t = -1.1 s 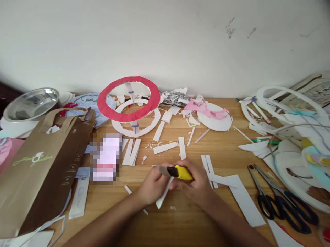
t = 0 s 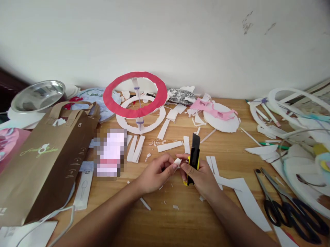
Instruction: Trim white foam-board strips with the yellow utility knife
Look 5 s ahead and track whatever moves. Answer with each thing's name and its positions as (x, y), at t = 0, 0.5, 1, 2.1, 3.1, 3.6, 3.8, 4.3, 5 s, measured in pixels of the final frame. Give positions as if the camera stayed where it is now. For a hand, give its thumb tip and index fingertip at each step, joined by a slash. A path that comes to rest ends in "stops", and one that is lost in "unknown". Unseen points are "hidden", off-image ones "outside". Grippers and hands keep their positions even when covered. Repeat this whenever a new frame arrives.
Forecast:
yellow and black utility knife: (194, 159) (210, 169) (207, 159) (184, 167) (174, 165) (176, 169) (179, 171) (178, 170) (179, 173)
white foam-board strip: (171, 171) (176, 188) (169, 163) (159, 152) (158, 152) (157, 152) (161, 153) stops
left hand: (178, 165)/(174, 170) (186, 181)/(175, 186) (171, 157)/(170, 162) (163, 152)/(165, 148) (159, 153)/(161, 151) (160, 151)/(161, 150) (161, 152)/(163, 151) (163, 154)/(166, 155) (164, 154)/(165, 154)
right hand: (182, 163)/(178, 157) (189, 178)/(194, 182) (191, 159)/(187, 154) (181, 171)/(183, 161) (179, 178)/(174, 158) (181, 179)/(176, 164) (184, 181)/(179, 164) (183, 183)/(178, 166) (183, 186)/(178, 168)

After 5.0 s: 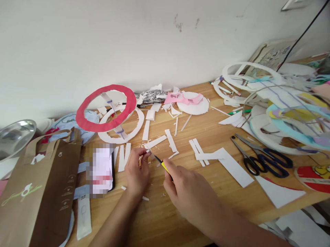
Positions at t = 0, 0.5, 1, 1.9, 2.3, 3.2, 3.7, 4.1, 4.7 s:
yellow and black utility knife: (164, 165) (163, 163) (166, 156) (183, 164) (192, 159) (187, 162) (188, 161) (179, 164) (169, 151)
white foam-board strip: (146, 154) (150, 154) (152, 163) (141, 180) (149, 141) (127, 154) stops
white foam-board strip: (155, 142) (155, 142) (155, 142) (155, 142) (155, 142) (155, 142) (155, 143) (134, 142) (144, 147)
left hand: (147, 153)/(148, 153) (149, 153)/(150, 153) (154, 165)/(156, 163) (141, 173)/(144, 166) (146, 143)/(151, 138) (136, 163)/(136, 156) (151, 146)/(153, 145) (132, 145)/(141, 142) (142, 151)/(148, 142)
right hand: (169, 175)/(163, 161) (170, 174)/(164, 162) (155, 165)/(157, 156) (174, 168)/(178, 161) (185, 162)/(188, 152) (181, 165)/(183, 155) (182, 163)/(184, 153) (177, 166)/(174, 159) (167, 156)/(166, 150)

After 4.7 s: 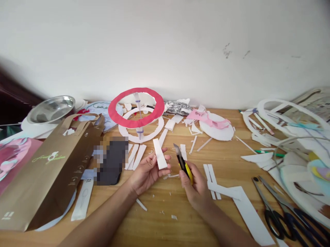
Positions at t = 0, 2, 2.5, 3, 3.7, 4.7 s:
yellow and black utility knife: (184, 167) hidden (180, 167) (179, 172) (169, 169) (171, 169)
white foam-board strip: (160, 154) (165, 155) (166, 165) stops
left hand: (159, 157)/(166, 150) (162, 156)/(158, 157) (161, 163)/(161, 152) (166, 172)/(165, 159) (164, 174)/(165, 162) (167, 173)/(165, 162)

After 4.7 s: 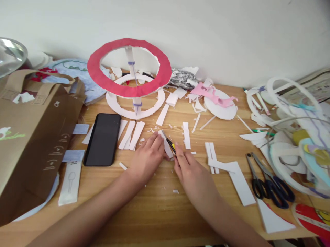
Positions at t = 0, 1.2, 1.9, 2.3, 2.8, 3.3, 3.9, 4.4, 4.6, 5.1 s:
yellow and black utility knife: (173, 148) (182, 166) (206, 191) (186, 134) (182, 143) (179, 144) (180, 145) (183, 143) (179, 143) (180, 144)
white foam-board strip: (166, 145) (166, 144) (165, 145) (170, 143) (169, 155) (165, 157) (167, 160) (168, 161) (168, 160) (167, 163)
left hand: (167, 152)/(165, 141) (169, 153)/(166, 141) (170, 161)/(164, 140) (169, 156)/(171, 142) (172, 156)/(167, 137) (167, 149)/(166, 146) (169, 152)/(167, 149) (167, 151)/(166, 151) (168, 151)/(166, 150) (171, 154)/(165, 155)
right hand: (177, 160)/(175, 145) (190, 185)/(183, 167) (205, 206)/(205, 183) (177, 137)/(179, 137) (171, 150)/(174, 145) (170, 151)/(170, 148) (169, 152)/(170, 152) (173, 148)/(173, 150) (171, 149)/(169, 146) (174, 145)/(173, 147)

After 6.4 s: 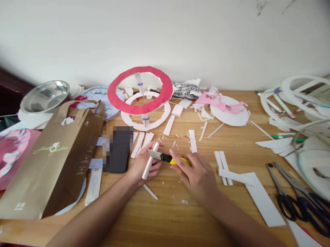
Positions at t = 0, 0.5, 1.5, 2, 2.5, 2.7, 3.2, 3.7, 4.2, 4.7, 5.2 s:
yellow and black utility knife: (173, 161) (173, 159) (174, 158) (173, 159) (175, 157) (175, 157) (175, 156) (177, 155) (177, 156) (187, 160) (187, 167)
white foam-board strip: (150, 161) (152, 162) (151, 163) (153, 164) (152, 164) (152, 164) (153, 165) (150, 164) (152, 166) (156, 167) (165, 174)
left hand: (162, 151)/(162, 146) (162, 149)/(162, 147) (162, 148)/(163, 149) (161, 148)/(163, 149) (162, 146)/(163, 149) (161, 145)/(162, 149) (162, 147)/(163, 150) (160, 145)/(162, 148) (162, 147)/(163, 150) (163, 149)/(167, 153) (167, 160)/(170, 159)
right hand: (175, 166)/(170, 152) (176, 165)/(171, 151) (177, 163)/(172, 150) (177, 163)/(172, 150) (178, 162)/(173, 149) (178, 160)/(174, 148) (179, 160)/(174, 148) (180, 159)/(176, 147) (181, 158)/(176, 148) (179, 164)/(182, 146) (179, 165)/(180, 169)

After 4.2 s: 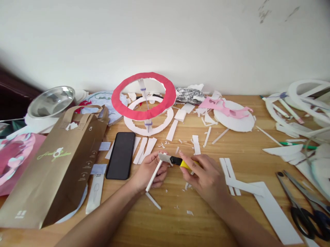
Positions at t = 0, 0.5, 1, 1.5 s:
yellow and black utility knife: (181, 163) (192, 168) (192, 175) (201, 168)
white foam-board strip: (155, 173) (159, 174) (169, 181) (176, 194)
left hand: (166, 153)/(166, 156) (167, 155)/(170, 160) (171, 167)/(173, 165) (175, 167)/(175, 175)
right hand: (185, 165)/(180, 154) (183, 172)/(186, 153) (184, 173)/(185, 177) (192, 167)/(193, 171)

